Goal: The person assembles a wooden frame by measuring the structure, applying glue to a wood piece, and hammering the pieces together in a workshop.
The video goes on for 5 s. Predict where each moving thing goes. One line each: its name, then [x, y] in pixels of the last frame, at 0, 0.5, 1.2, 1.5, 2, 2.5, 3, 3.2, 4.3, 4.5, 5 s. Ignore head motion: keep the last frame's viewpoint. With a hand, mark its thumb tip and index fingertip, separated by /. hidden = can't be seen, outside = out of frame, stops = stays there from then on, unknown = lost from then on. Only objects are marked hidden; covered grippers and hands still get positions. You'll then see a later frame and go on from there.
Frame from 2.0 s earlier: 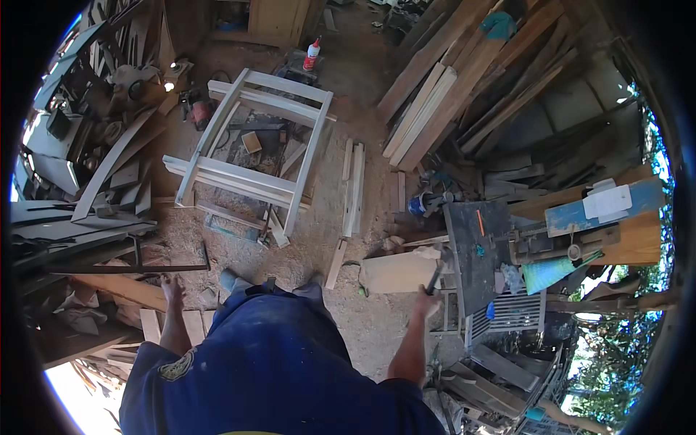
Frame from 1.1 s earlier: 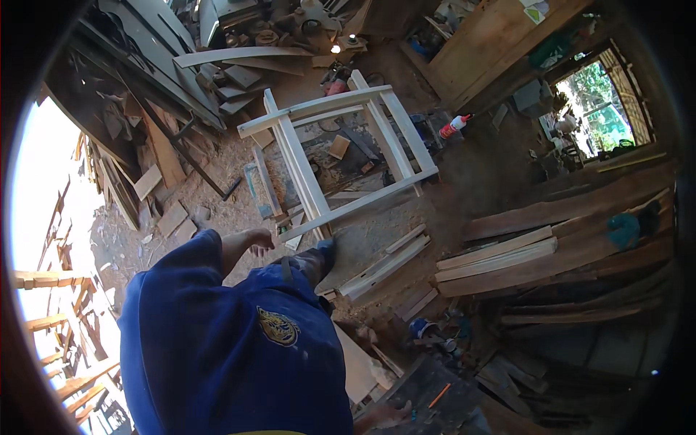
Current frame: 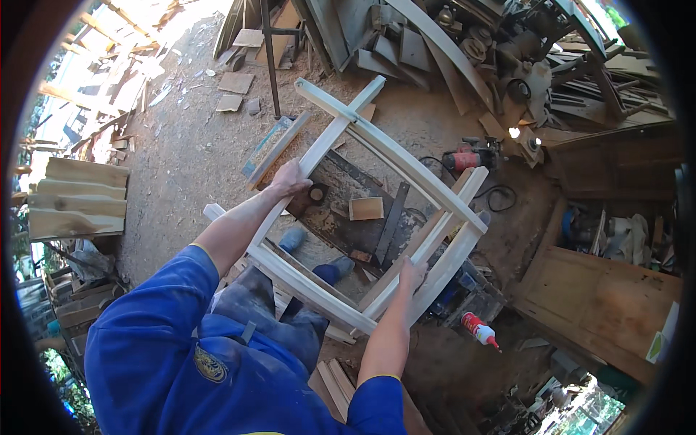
pale wooden chair frame with mortised legs: [364, 212] [361, 211] [359, 208] [357, 208] [343, 217] stops
pale wooden chair frame: [364, 212] [363, 211] [362, 206] [361, 207] [351, 222] [358, 227] [364, 223] [365, 224] [365, 227] [364, 237] [360, 233]
left hand: [312, 183]/[301, 166] [304, 181]/[294, 168] [297, 168]/[300, 176] [298, 174]/[302, 172] [254, 180]/[258, 179] [248, 262]/[248, 236] [252, 262]/[254, 251] [253, 254]/[253, 239] [254, 242]/[257, 242] stops

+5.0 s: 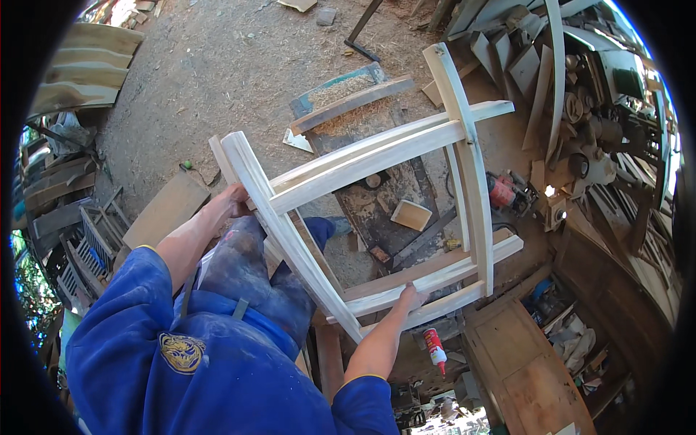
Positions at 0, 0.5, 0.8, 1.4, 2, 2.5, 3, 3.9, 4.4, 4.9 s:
left hand: [261, 185]/[266, 187] [260, 185]/[265, 186] [246, 192]/[253, 192] [235, 188]/[245, 188] [236, 187]/[248, 187] [239, 188]/[248, 190] [253, 210]/[259, 188] [256, 185]/[269, 189] [265, 190]/[274, 195] [262, 190]/[269, 196]
right hand: [412, 282]/[426, 291] [410, 283]/[425, 292] [417, 284]/[435, 289] [508, 236]/[513, 238] [509, 238]/[512, 237] [508, 239]/[513, 239] [509, 239]/[514, 239] [500, 98]/[505, 104] [504, 109]/[511, 114] [502, 110]/[511, 108]

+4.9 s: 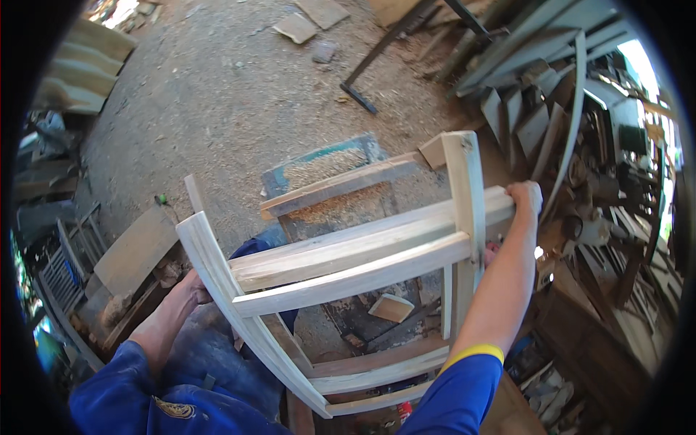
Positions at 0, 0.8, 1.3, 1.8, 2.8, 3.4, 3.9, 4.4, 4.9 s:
pale wooden chair frame: [364, 310] [387, 305] [373, 290] [360, 279] [359, 270] [357, 275] [353, 277] [358, 280] [358, 284]
left hand: [230, 267]/[238, 270] [203, 291]/[200, 293] [517, 202]/[513, 169] [499, 188]/[497, 162] [504, 190]/[519, 184] [508, 193]/[523, 191] [501, 179]/[506, 167] [506, 181]/[509, 169] [503, 185]/[507, 167]
right hand: [508, 192]/[518, 188] [473, 373]/[478, 367] [456, 393]/[460, 387] [501, 321]/[498, 316] [500, 317]/[503, 314] [500, 317]/[503, 314] [495, 318]/[502, 313] [496, 317]/[500, 313] [500, 315]/[502, 308]

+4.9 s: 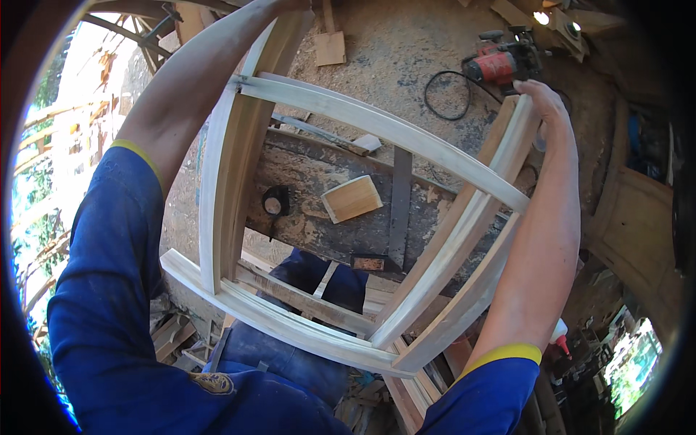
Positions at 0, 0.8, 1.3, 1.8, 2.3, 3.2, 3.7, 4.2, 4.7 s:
pale wooden chair frame with mortised legs: [348, 223] [348, 223] [351, 192] [339, 226] hidden [342, 236] [347, 218] [318, 228] [322, 232]
pale wooden chair frame: [350, 207] [329, 216] stops
left hand: [313, 6]/outside [253, 325]/[261, 329] [298, 304]/[305, 298] [258, 358]/[290, 343] [365, 256]/[401, 255] [204, 248]/[202, 207] [227, 209]/[212, 157] [228, 206]/[212, 169] [228, 205]/[221, 178]
right hand: [521, 90]/[523, 83] [432, 254]/[466, 219] [308, 337]/[309, 305] [300, 385]/[301, 355] unknown

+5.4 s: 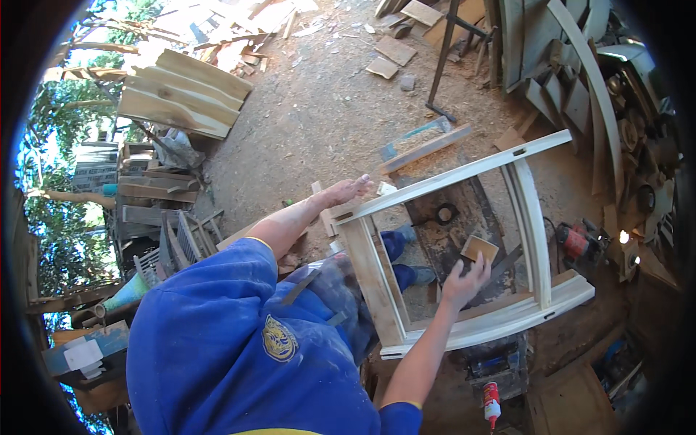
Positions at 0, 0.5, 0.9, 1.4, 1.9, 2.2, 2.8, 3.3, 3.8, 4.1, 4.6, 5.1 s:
black tape measure with yellow blade: [445, 213] [403, 260] [358, 305] [353, 367] [360, 386] [405, 349] [407, 346] [406, 346] [404, 347] [380, 362] [378, 354] [375, 354]
left hand: [367, 175]/[372, 183] [328, 181]/[335, 181] [364, 293]/[364, 293] [377, 309]/[372, 302] [439, 206]/[440, 211] [340, 235]/[340, 236] [334, 244]/[333, 240] [324, 245]/[321, 243] [331, 246]/[329, 240] [323, 246]/[322, 239] [327, 250]/[326, 240] [324, 252]/[323, 243]
right hand: [461, 263]/[482, 253] [435, 226]/[443, 214] [351, 307]/[374, 298] [351, 363]/[361, 351] [363, 386]/[360, 384] [413, 346]/[408, 343] [417, 342]/[413, 340] [415, 342]/[410, 340] [415, 343]/[411, 341] [392, 356]/[391, 357] [391, 350]/[390, 350] [389, 351]/[389, 349]

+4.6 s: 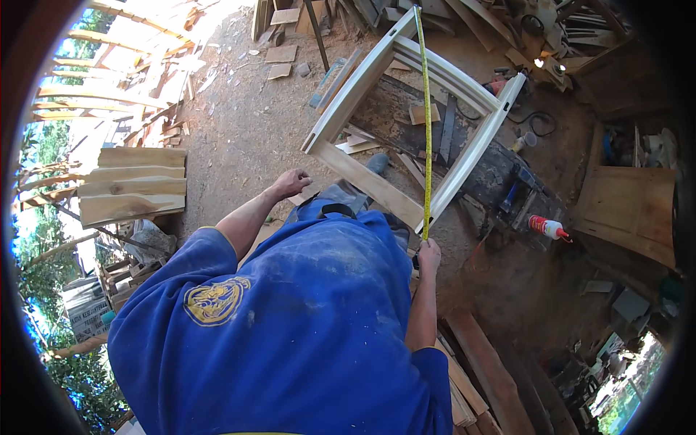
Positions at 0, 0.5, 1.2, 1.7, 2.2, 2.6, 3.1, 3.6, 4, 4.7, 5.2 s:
black tape measure with yellow blade: [419, 260] [416, 260] [418, 260] [421, 255] [421, 230] [414, 205] hidden hidden hidden [380, 104] [380, 104]
left hand: [312, 181]/[308, 180] [311, 187]/[307, 185] [312, 187]/[306, 186] [315, 187]/[310, 186] [323, 183]/[317, 185] [315, 187]/[311, 190] [292, 158]/[291, 162] [270, 168]/[270, 171] [279, 155]/[279, 160] [288, 132]/[283, 132] [269, 135]/[266, 134]
right hand: [425, 242]/[425, 245] [423, 241]/[423, 243] [423, 241]/[423, 244] [428, 235]/[424, 238] [422, 214]/[419, 216] [411, 197]/[406, 200] [387, 153]/[401, 144] [387, 113]/[395, 103] [394, 118]/[400, 113] [405, 209]/[414, 207] [284, 223]/[286, 222]

